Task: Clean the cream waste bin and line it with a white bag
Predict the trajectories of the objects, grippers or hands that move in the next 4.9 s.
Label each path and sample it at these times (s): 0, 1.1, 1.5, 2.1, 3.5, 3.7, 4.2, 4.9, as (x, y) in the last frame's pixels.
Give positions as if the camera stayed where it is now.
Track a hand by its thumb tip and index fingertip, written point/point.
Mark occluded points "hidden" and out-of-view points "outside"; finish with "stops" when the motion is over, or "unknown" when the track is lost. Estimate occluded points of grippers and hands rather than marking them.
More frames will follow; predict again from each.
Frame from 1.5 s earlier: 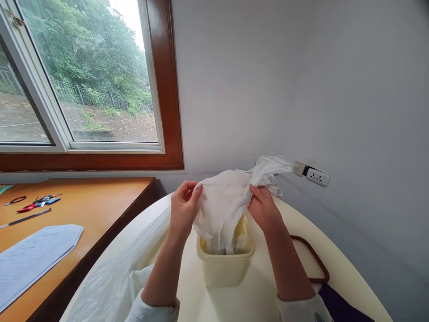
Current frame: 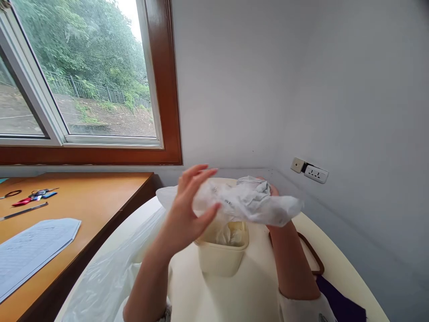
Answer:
white plastic bin liner: (235, 202) (243, 236) (234, 254) (227, 222) (212, 217) (213, 209) (217, 207) (232, 230)
left hand: (211, 201)/(215, 181) (209, 213)/(214, 216) (208, 228)/(219, 238) (232, 285)/(244, 259) unknown

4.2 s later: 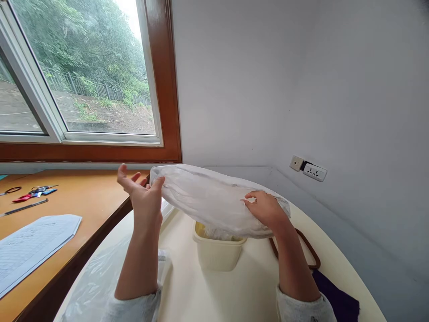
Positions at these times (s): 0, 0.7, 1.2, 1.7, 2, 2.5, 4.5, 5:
white plastic bin liner: (216, 203) (230, 226) (223, 231) (211, 242) (211, 255) (213, 265) (216, 258) (217, 253)
left hand: (163, 175)/(132, 164) (228, 205)/(235, 196) (208, 207)/(208, 205) (206, 200)/(216, 201) (205, 202)/(209, 198) (199, 205)/(202, 206) (222, 261)/(206, 234) (220, 269)/(209, 239)
right hand: (244, 200)/(245, 198) (232, 213)/(230, 194) (231, 206)/(227, 200) (220, 216)/(215, 225) (217, 227)/(196, 230) (230, 246)/(216, 244) unknown

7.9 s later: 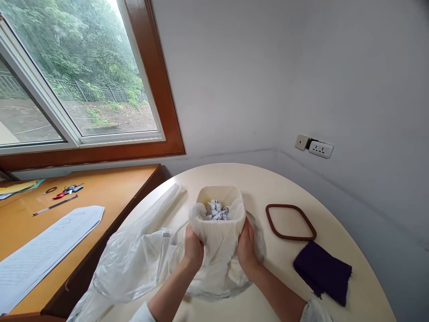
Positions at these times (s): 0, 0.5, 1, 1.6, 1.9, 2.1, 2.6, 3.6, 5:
white plastic bin liner: (218, 249) (219, 247) (218, 245) (216, 257) (213, 266) (210, 268) (211, 267) (216, 267) (218, 267)
cream waste bin: (218, 225) (219, 223) (219, 221) (214, 231) (212, 242) (213, 245) (213, 245) (213, 245) (224, 240)
right hand: (243, 217)/(236, 207) (244, 224)/(243, 210) (243, 225)/(243, 213) (244, 207)/(231, 208) (248, 226)/(238, 224) (242, 202)/(237, 198) (216, 197)/(217, 200) (220, 206)/(228, 209) unknown

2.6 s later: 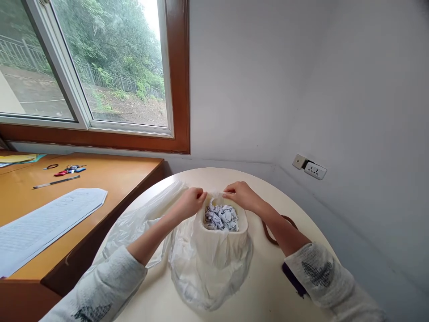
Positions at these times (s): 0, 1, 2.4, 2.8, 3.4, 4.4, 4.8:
brown bin rim ring: (282, 232) (282, 232) (282, 232) (282, 232) (282, 228) (229, 183) (226, 206)
left hand: (208, 193)/(199, 201) (210, 203)/(217, 196) (226, 251)/(217, 209) (226, 241)/(203, 203) (219, 243)/(229, 230) (215, 184)/(215, 175) (207, 182)/(215, 179)
right hand: (224, 196)/(223, 199) (225, 204)/(233, 207) unknown

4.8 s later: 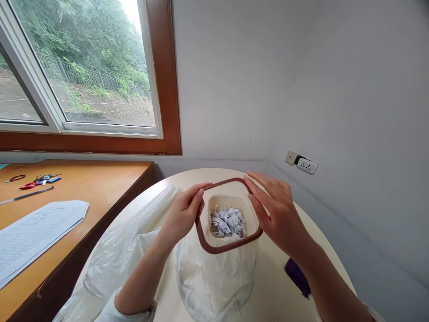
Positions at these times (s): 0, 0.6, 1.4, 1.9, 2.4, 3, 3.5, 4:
white plastic bin liner: (218, 264) (218, 264) (218, 264) (218, 264) (218, 264) (226, 264) (230, 262) (227, 233)
cream waste bin: (226, 235) (226, 235) (226, 235) (226, 235) (226, 235) (231, 236) (234, 235) (222, 208)
brown bin rim ring: (229, 216) (228, 212) (231, 216) (232, 219) (231, 221) (233, 218) (236, 219) (221, 192)
left hand: (206, 190)/(214, 185) (208, 194)/(209, 182) (221, 212)/(219, 191) (217, 213)/(219, 194) (219, 216)/(219, 201) (224, 219)/(221, 203) (214, 227)/(217, 226) (228, 208)/(220, 215)
right hand: (253, 199)/(240, 183) (248, 194)/(243, 198) (254, 211)/(248, 209) (255, 215)/(247, 212) (252, 215)/(247, 207) (248, 203)/(243, 195) (272, 204)/(266, 200) (293, 242)/(286, 238)

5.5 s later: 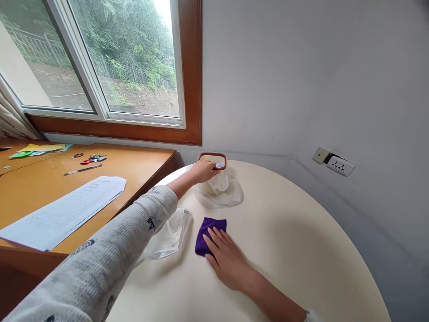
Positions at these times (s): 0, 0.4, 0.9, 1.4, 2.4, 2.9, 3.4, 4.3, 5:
white plastic bin liner: (220, 186) (220, 185) (216, 185) (216, 185) (216, 185) (216, 185) (216, 185) (240, 216) (242, 223)
cream waste bin: (214, 175) (214, 175) (212, 174) (212, 174) (212, 174) (212, 174) (212, 174) (235, 201) (241, 208)
brown bin rim ring: (212, 162) (212, 162) (212, 161) (212, 161) (212, 161) (212, 161) (212, 162) (237, 184) (242, 184)
purple cloth: (210, 236) (198, 227) stops
left hand: (221, 171)/(214, 173) (218, 171)/(215, 168) (204, 218)/(202, 227) (243, 276)/(247, 242) (238, 251)/(242, 241) (219, 226)/(220, 233) (219, 227)/(220, 233) (219, 221)/(212, 202) (225, 228)/(221, 206)
right hand: (208, 255)/(203, 236) (194, 242)/(191, 225) (242, 252)/(245, 263) (260, 272)/(255, 240) (260, 255)/(252, 243) (231, 188)/(226, 185) (219, 171)/(216, 170) (246, 200)/(247, 199) (252, 193)/(257, 195)

